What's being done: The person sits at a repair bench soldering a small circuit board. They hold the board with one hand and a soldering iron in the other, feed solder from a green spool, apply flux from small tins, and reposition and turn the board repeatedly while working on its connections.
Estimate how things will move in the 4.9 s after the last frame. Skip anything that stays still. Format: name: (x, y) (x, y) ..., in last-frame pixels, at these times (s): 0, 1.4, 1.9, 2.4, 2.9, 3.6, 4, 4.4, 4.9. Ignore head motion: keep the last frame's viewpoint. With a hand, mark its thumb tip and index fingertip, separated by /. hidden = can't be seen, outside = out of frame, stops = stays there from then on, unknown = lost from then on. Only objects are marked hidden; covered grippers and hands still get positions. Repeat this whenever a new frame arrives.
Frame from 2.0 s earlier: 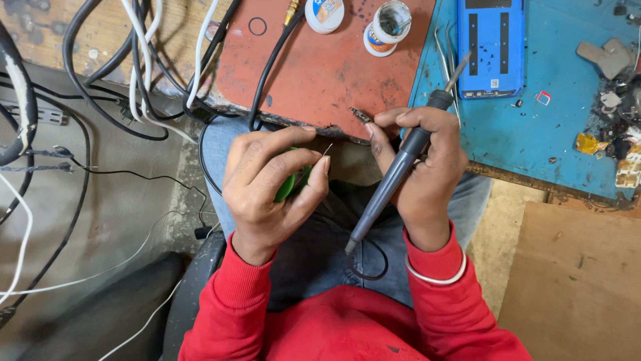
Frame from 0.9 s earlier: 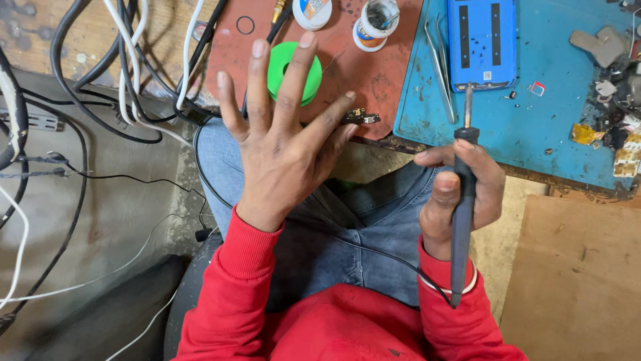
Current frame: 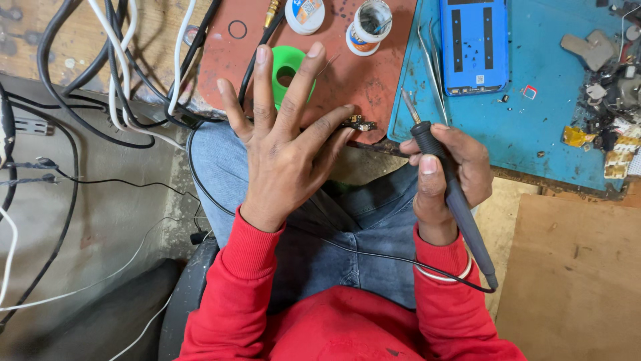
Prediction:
gray soldering iron: (453, 191) (437, 57) (523, 94) (479, 147) (463, 141) (482, 155) (462, 157) stops
small black circuit board: (359, 123) (344, 147) (365, 120) (376, 119) (376, 123) (377, 122) (375, 122) stops
thin blue applicator stick: (373, 19) hidden (434, 58) (406, 128) (397, 128) (405, 130) (393, 125) stops
left hand: (351, 126)/(346, 110) (327, 151)/(318, 135) (345, 113)/(346, 91) (362, 107)/(364, 89) (366, 112)/(366, 92) (362, 106)/(367, 90) stops
right hand: (432, 159)/(447, 128) (422, 33)/(426, 19) (469, 59)/(530, 31) (432, 139)/(489, 127) (422, 136)/(465, 123) (429, 131)/(484, 135) (417, 126)/(471, 131) (421, 131)/(476, 139) (423, 134)/(474, 135)

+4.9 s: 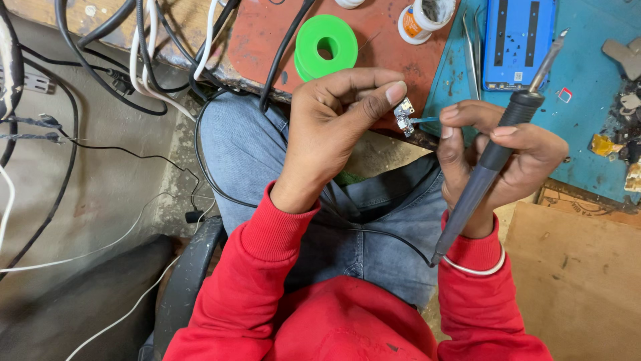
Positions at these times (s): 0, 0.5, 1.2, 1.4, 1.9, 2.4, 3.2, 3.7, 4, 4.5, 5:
gray soldering iron: (495, 155) (532, 140) (518, 139) (508, 135) (500, 127) (503, 129) (495, 136) (483, 142) (489, 140) (497, 129) (545, 119)
small black circuit board: (404, 114) (407, 110) (416, 94) (417, 93) (413, 92) (415, 96) (414, 95) (412, 95) (413, 95) (414, 102) (419, 105)
thin blue applicator stick: (425, 119) (474, 93) (448, 97) (445, 99) (437, 97) (434, 99) (433, 100) (427, 102) (427, 103) (430, 108) (465, 84)
right hand: (451, 128)/(507, 133) (487, 105)/(552, 112) (465, 116)/(528, 111) (460, 109)/(523, 106) (446, 105)/(508, 103) (449, 107)/(513, 105) (439, 113)/(501, 121) (431, 123)/(478, 125) (436, 121)/(486, 119) (446, 121)/(496, 109) (480, 101)/(549, 98)

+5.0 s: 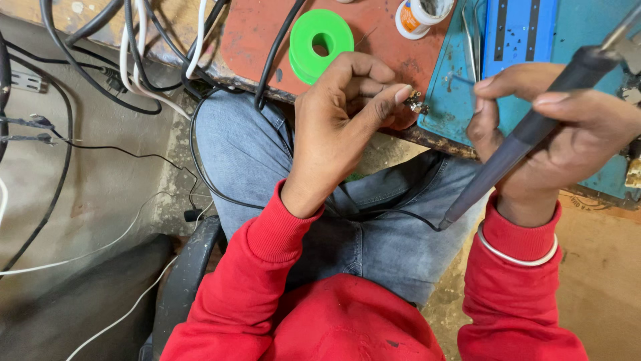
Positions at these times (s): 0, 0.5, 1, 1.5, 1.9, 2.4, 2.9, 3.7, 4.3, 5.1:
gray soldering iron: (546, 115) (509, 67) (548, 181) (496, 186) (465, 185) (496, 202) (496, 198) (516, 187) (511, 195) (509, 197)
small black circuit board: (417, 102) (405, 109) (397, 104) (395, 98) (395, 99) (397, 98) (390, 107) (382, 112) stops
thin blue applicator stick: (464, 80) (442, 5) stops
left hand: (398, 91)/(388, 79) (401, 91)/(400, 82) (400, 88)/(408, 67) (394, 133)/(380, 115) (390, 126)/(382, 112) (374, 131)/(375, 77) (387, 142)/(395, 59) (386, 135)/(346, 92) (386, 133)/(348, 94) unknown
right hand: (480, 97)/(550, 94) (476, 51)/(524, 11) (557, 169)/(517, 136) (468, 150)/(505, 122) (426, 161)/(446, 135) (453, 163)/(476, 142) (432, 152)/(448, 137) (430, 148)/(445, 136) (424, 151)/(438, 135) (424, 150)/(438, 134)

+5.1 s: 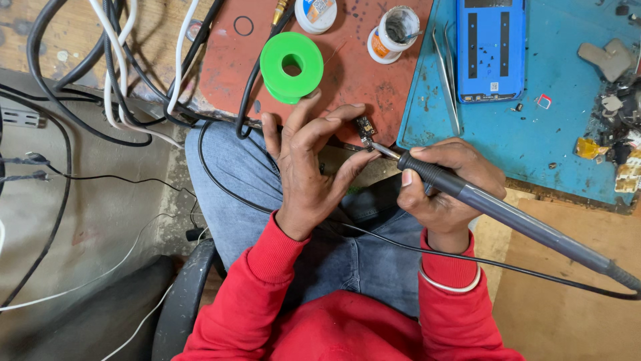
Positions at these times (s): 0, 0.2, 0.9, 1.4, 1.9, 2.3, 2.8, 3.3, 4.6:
gray soldering iron: (496, 209) (497, 208) (496, 210) (495, 210) (496, 211) (495, 210) (502, 210) (509, 209) (444, 216)
right hand: (409, 165)/(423, 149) (408, 167)/(422, 150) (406, 168)/(421, 150) (407, 170)/(421, 153) (408, 169)/(423, 151) (407, 167)/(421, 150) (415, 167)/(428, 149) (424, 167)/(440, 147) (382, 170)/(405, 160)

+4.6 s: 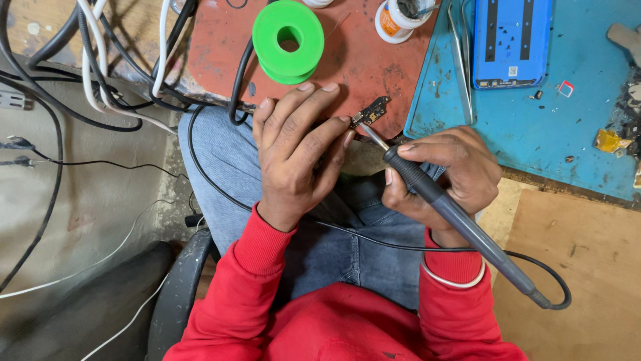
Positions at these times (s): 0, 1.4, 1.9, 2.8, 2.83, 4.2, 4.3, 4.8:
gray soldering iron: (451, 212) (450, 213) (449, 212) (451, 212) (452, 213) (447, 210) (454, 209) (467, 84)
right hand: (386, 161)/(411, 151) (388, 161)/(410, 150) (384, 164)/(408, 153) (389, 161)/(412, 149) (388, 161)/(412, 150) (390, 162)/(411, 153) (398, 159)/(421, 146) (436, 37)/(466, 28)

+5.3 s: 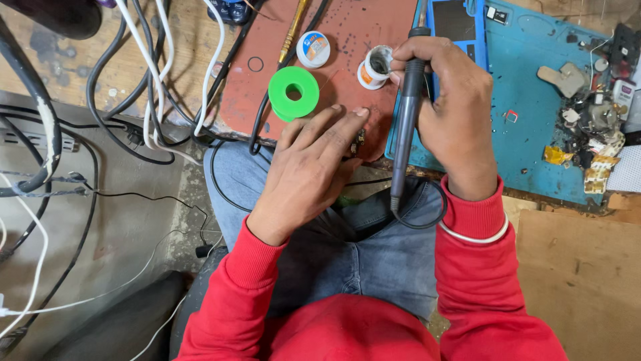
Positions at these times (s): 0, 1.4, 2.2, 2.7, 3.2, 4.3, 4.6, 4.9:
gray soldering iron: (410, 100) (417, 203) (403, 200) (416, 195) (404, 197) (403, 107) (485, 164) (462, 215)
thin blue applicator stick: (386, 66) (379, 149) (374, 150) (386, 148) (376, 152) (390, 65) stops
left hand: (348, 168)/(360, 113) (368, 159)/(325, 148) (373, 156)/(329, 146) (372, 156)/(329, 145) (371, 157)/(329, 147) (369, 157)/(333, 146) (370, 159)/(348, 151) (366, 161)/(347, 154)
right hand: (399, 78)/(406, 61) (394, 166)/(428, 162) (387, 168)/(408, 163) (400, 158)/(426, 160) (390, 166)/(412, 169) (401, 69)/(406, 60) (460, 145)/(478, 99) (439, 185)/(451, 168)

